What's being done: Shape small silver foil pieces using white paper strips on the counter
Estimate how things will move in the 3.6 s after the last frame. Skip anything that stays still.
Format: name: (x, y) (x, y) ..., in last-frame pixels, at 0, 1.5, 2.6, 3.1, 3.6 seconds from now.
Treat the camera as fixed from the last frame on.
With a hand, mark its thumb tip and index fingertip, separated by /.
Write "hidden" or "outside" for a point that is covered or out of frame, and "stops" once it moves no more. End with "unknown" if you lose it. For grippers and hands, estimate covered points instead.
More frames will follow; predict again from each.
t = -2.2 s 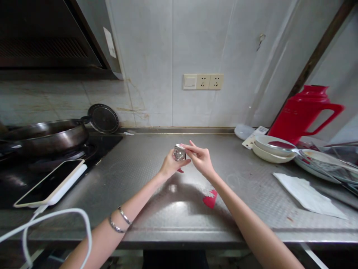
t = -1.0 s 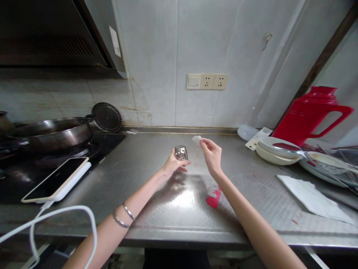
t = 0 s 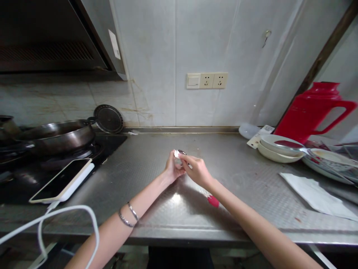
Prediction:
small shiny faceted glass dish: hidden (189, 172) (184, 163) (186, 159) (187, 167)
small folded white tissue: (177, 155) (189, 164) (180, 166) (175, 160) (187, 162)
right hand: (184, 162)/(177, 159) (202, 173)/(193, 171) (194, 176)/(183, 167) (183, 171)/(175, 161) (199, 173)/(187, 165)

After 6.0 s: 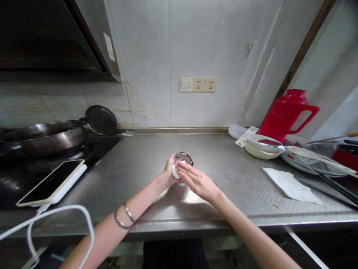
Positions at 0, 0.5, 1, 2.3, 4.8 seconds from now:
small shiny faceted glass dish: hidden (182, 159) (185, 165) (176, 156) (182, 157)
small folded white tissue: (175, 171) (191, 165) (190, 149) (170, 155) hidden
right hand: (184, 179)/(176, 172) (200, 182)/(189, 174) (196, 153)/(190, 151) (179, 164)/(169, 158) unknown

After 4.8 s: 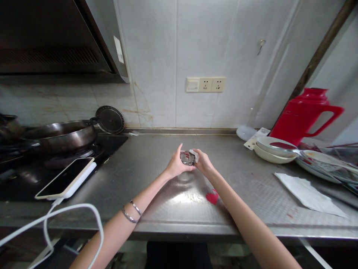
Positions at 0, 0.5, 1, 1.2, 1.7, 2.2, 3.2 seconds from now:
left hand: (195, 169)/(182, 144) (197, 165)/(184, 147) (193, 159)/(179, 146) (198, 161)/(183, 145) (198, 171)/(192, 153) (200, 165)/(187, 151) (198, 165)/(192, 149)

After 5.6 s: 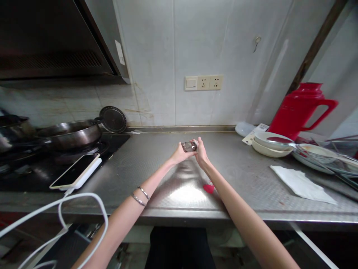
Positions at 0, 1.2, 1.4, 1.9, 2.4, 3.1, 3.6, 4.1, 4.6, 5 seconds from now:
right hand: (200, 137)/(192, 139) (197, 138)/(194, 141) (195, 140)/(194, 142) (195, 145)/(195, 142) (196, 140)/(191, 140) (198, 139)/(192, 139) (194, 141)/(189, 140) (199, 138)/(192, 138) (198, 140)/(192, 139) (200, 138)/(193, 138)

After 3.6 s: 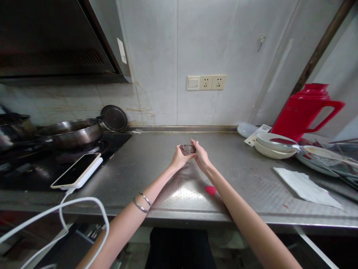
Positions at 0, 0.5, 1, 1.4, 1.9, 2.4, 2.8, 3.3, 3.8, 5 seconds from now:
left hand: (196, 156)/(186, 147) (198, 154)/(191, 147) (195, 152)/(188, 144) (197, 153)/(193, 147) (198, 157)/(188, 143) (198, 158)/(193, 148) (195, 156)/(183, 146) (197, 155)/(194, 148) (196, 154)/(186, 146) (197, 156)/(187, 143)
right hand: (196, 142)/(191, 140) (201, 138)/(194, 138) (200, 140)/(195, 139) (203, 138)/(195, 138) (199, 141)/(194, 139) (201, 138)/(195, 138) (195, 142)/(191, 140) (201, 140)/(194, 141) (198, 141)/(191, 140) (198, 142)/(192, 141)

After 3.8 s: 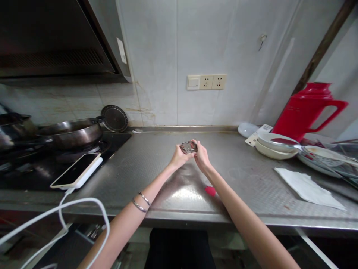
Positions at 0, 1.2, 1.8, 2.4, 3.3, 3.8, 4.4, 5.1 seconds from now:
small shiny faceted glass dish: (189, 147) (189, 148) (187, 148) (181, 143) (185, 147) (189, 149) (218, 151) (245, 162)
small folded white tissue: hidden hidden hidden (198, 155) (192, 162) stops
left hand: (196, 154)/(186, 146) (197, 156)/(187, 143) (195, 154)/(184, 145) (187, 149)/(181, 143) (190, 155)/(186, 146) (192, 160)/(189, 145) (223, 162)/(221, 151) (251, 174)/(241, 155)
right hand: (198, 141)/(191, 140) (198, 142)/(192, 141) (196, 143)/(190, 142) (195, 147)/(191, 148) (193, 152)/(193, 140) (193, 155)/(194, 140) (226, 158)/(224, 142) (257, 170)/(251, 153)

